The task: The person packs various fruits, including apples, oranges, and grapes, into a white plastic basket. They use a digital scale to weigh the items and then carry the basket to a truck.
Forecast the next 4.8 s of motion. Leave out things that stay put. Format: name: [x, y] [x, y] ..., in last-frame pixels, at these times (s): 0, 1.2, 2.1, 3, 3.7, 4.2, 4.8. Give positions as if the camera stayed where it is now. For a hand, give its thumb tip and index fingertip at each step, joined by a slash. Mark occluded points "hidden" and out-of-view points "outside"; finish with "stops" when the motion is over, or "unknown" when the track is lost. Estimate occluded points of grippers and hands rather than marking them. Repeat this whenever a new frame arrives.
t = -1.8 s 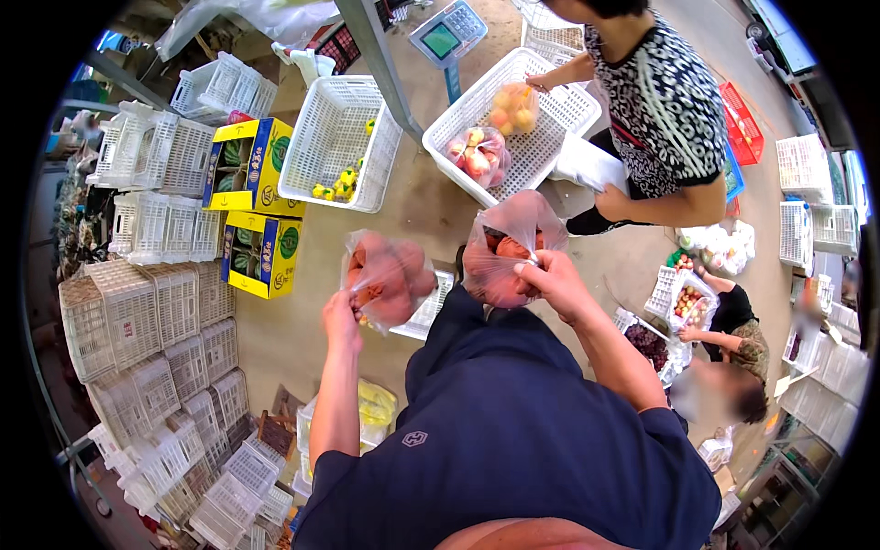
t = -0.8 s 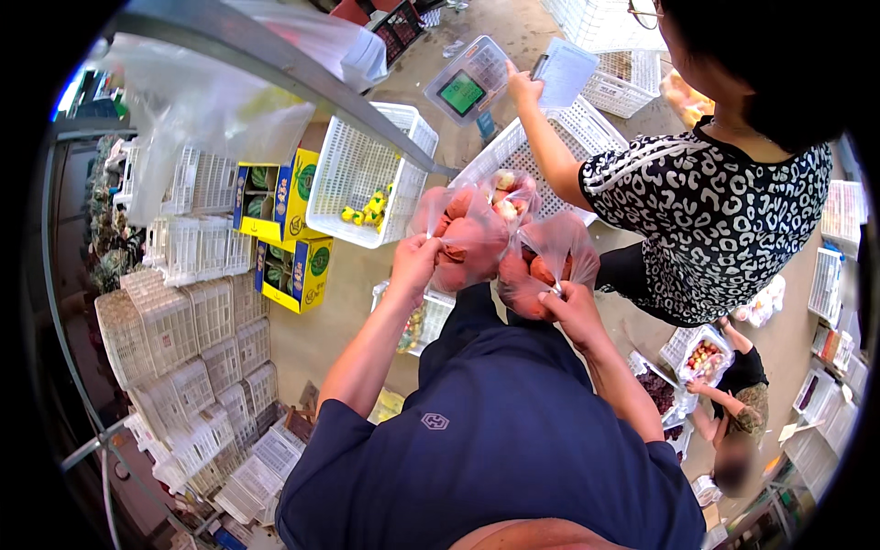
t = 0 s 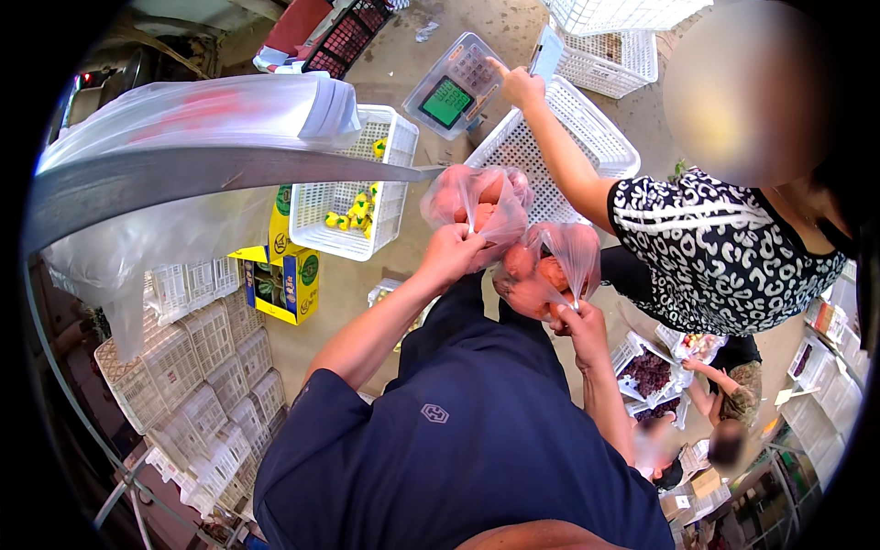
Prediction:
clear bag of sweet potatoes: [477, 209] [550, 128] [535, 179] [539, 149] [533, 139] [521, 153] [521, 153]
clear bag of sweet potatoes: [547, 271] [566, 228] [561, 251] [580, 158] [572, 158] [571, 159] [572, 166]
left hand: [483, 240]/[480, 250] [586, 142]/[569, 142] [580, 167]/[559, 174] [539, 141]/[535, 143] [534, 156]/[534, 153] [542, 187]/[534, 164] [541, 223]/[536, 209]
right hand: [563, 307]/[560, 313] [589, 277]/[585, 282] [579, 291]/[575, 298] [598, 181]/[597, 197] [595, 169]/[595, 178] [596, 167]/[599, 167] [598, 179]/[608, 171]

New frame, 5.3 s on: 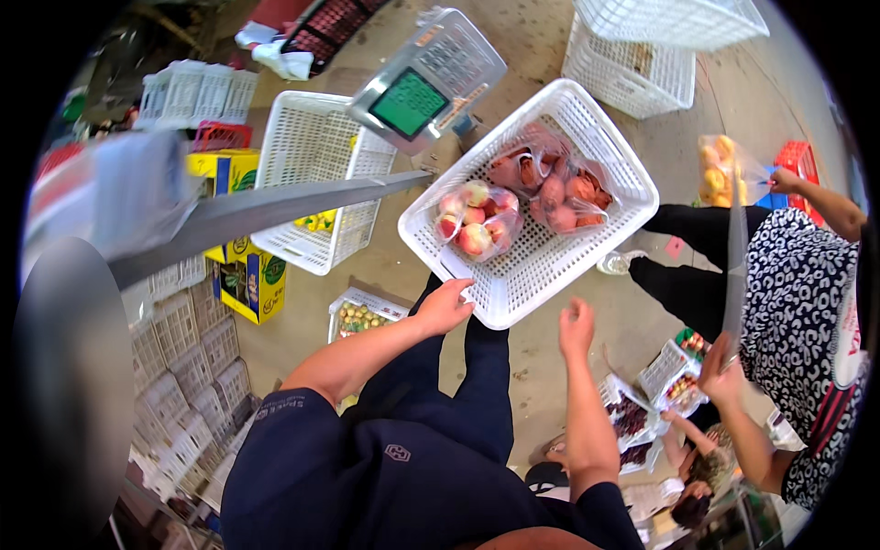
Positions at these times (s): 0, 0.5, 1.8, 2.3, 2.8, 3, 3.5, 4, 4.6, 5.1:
left hand: [471, 306]/[470, 283] [453, 328]/[450, 311] [440, 274]/[439, 261] [479, 161]/[469, 118] [481, 158]/[484, 115] [477, 147]/[483, 106] [484, 102]/[481, 59] [484, 83]/[480, 48] [440, 294]/[442, 278] [389, 366]/[386, 356]
right hand: [566, 313]/[574, 303] [552, 412]/[552, 414] [558, 392]/[555, 392] [545, 407]/[544, 406] [534, 405]/[533, 403] [539, 404]/[537, 401] [532, 414]/[531, 411] [533, 423]/[531, 420] [563, 394]/[561, 392] [602, 383]/[602, 383]

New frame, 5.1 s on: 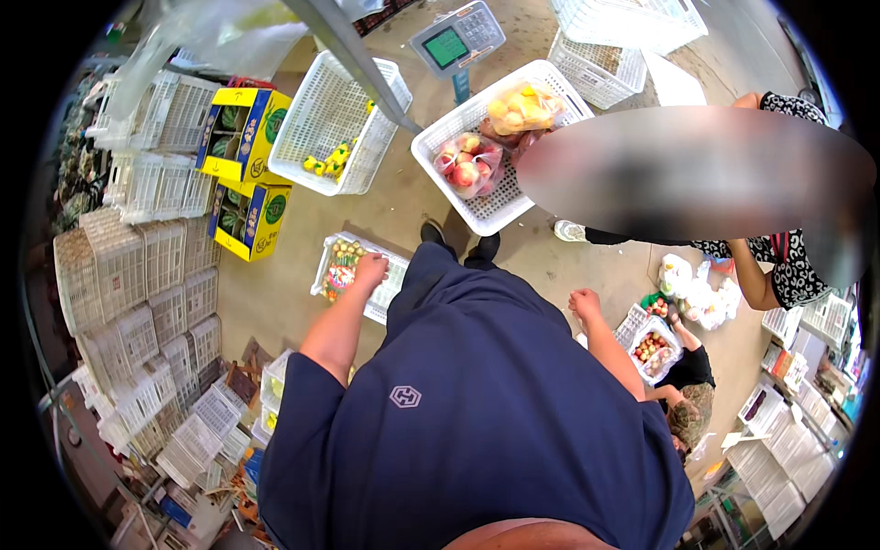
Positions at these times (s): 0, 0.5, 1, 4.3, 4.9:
left hand: [387, 260]/[383, 256] [382, 349]/[383, 346] [369, 389]/[370, 385] outside [321, 394]/[293, 385]
right hand: [572, 293]/[571, 294] [526, 259]/[529, 255] [484, 287]/[493, 279] unknown

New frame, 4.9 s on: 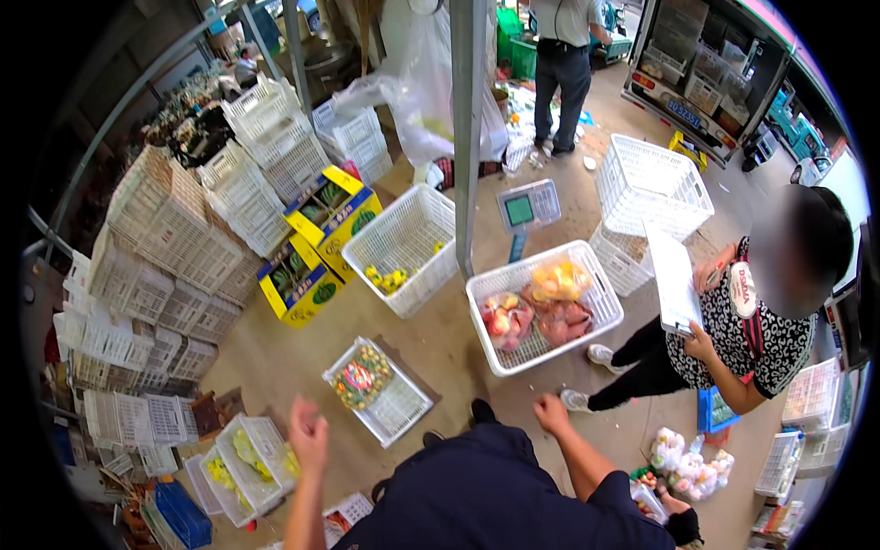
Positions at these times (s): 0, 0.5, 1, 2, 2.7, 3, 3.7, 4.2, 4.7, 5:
left hand: [323, 422]/[302, 400] [379, 492]/[372, 486] [376, 479]/[372, 476] [380, 484]/[376, 483] [388, 481]/[385, 477] [401, 501]/[396, 498] [388, 543]/[387, 542] outside [352, 542]/[352, 540] [345, 520]/[345, 517]
right hand: [535, 406]/[538, 405] [530, 397]/[530, 398] [527, 416]/[528, 416] [529, 416]/[530, 417] [533, 409]/[533, 409] [536, 413]/[536, 412] [472, 406]/[473, 405] [467, 414]/[471, 413] [479, 435]/[482, 435] [494, 443]/[497, 442]

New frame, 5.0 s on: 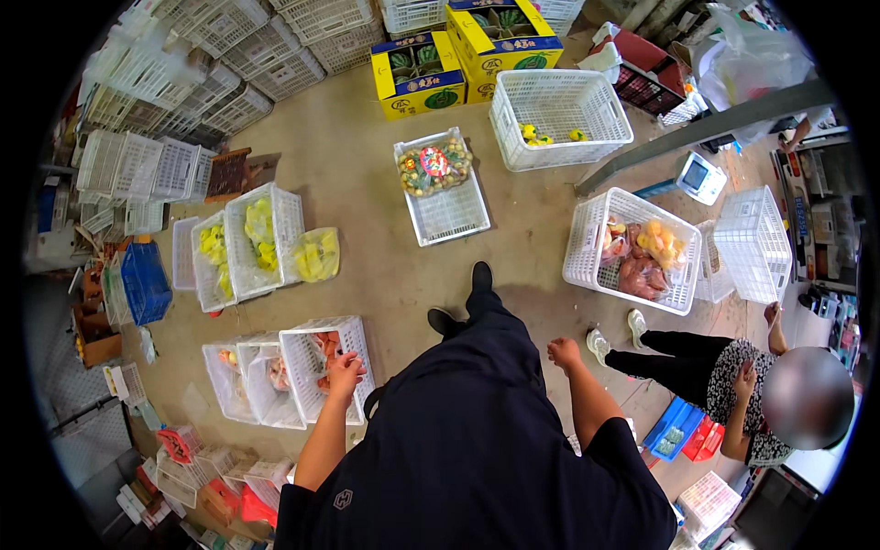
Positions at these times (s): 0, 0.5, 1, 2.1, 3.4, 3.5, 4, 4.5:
left hand: [360, 361]/[357, 356] [374, 361]/[372, 359] [440, 442]/[437, 437] [456, 405]/[458, 398] [475, 459]/[475, 455] [440, 482]/[440, 478] [397, 525]/[399, 526] [271, 524]/[273, 525]
right hand: [549, 346]/[549, 345] [555, 293]/[555, 295] [422, 239]/[424, 241] [292, 340]/[293, 340] [380, 324]/[377, 325] [372, 337]/[373, 335] [286, 423]/[288, 422] [297, 429]/[303, 428]

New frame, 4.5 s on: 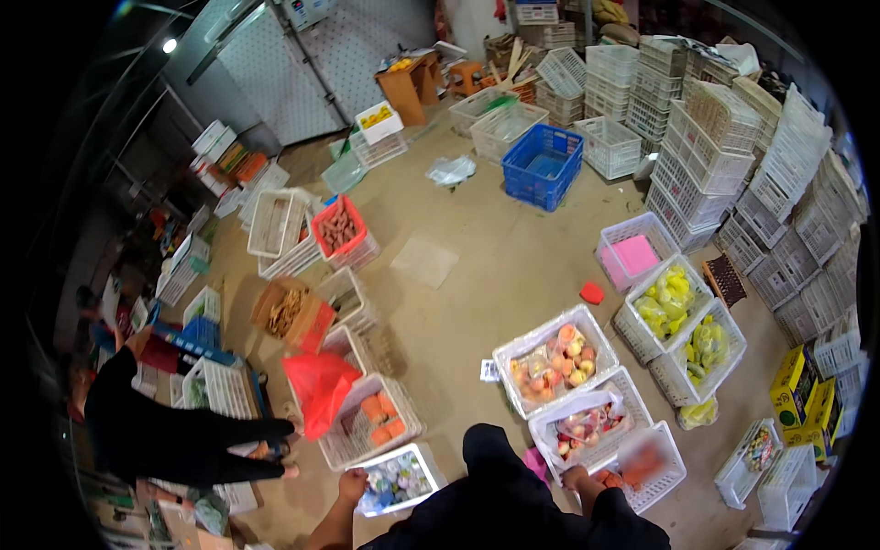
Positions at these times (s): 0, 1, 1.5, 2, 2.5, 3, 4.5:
green plastic bag of vegetables: [503, 102] [503, 102] [503, 102] [503, 102] [503, 102] [503, 102] [487, 93]
left hand: [366, 474]/[366, 478] [353, 251]/[352, 253] [381, 169]/[380, 173] [359, 153]/[361, 156] [381, 102]/[382, 105] [422, 81]/[423, 84] [478, 76]/[476, 77]
right hand: [559, 477]/[562, 481] [504, 247]/[505, 249] [503, 192]/[503, 192] [474, 120]/[474, 123] [450, 125]/[450, 128] [470, 101]/[478, 102] [473, 82]/[468, 87]

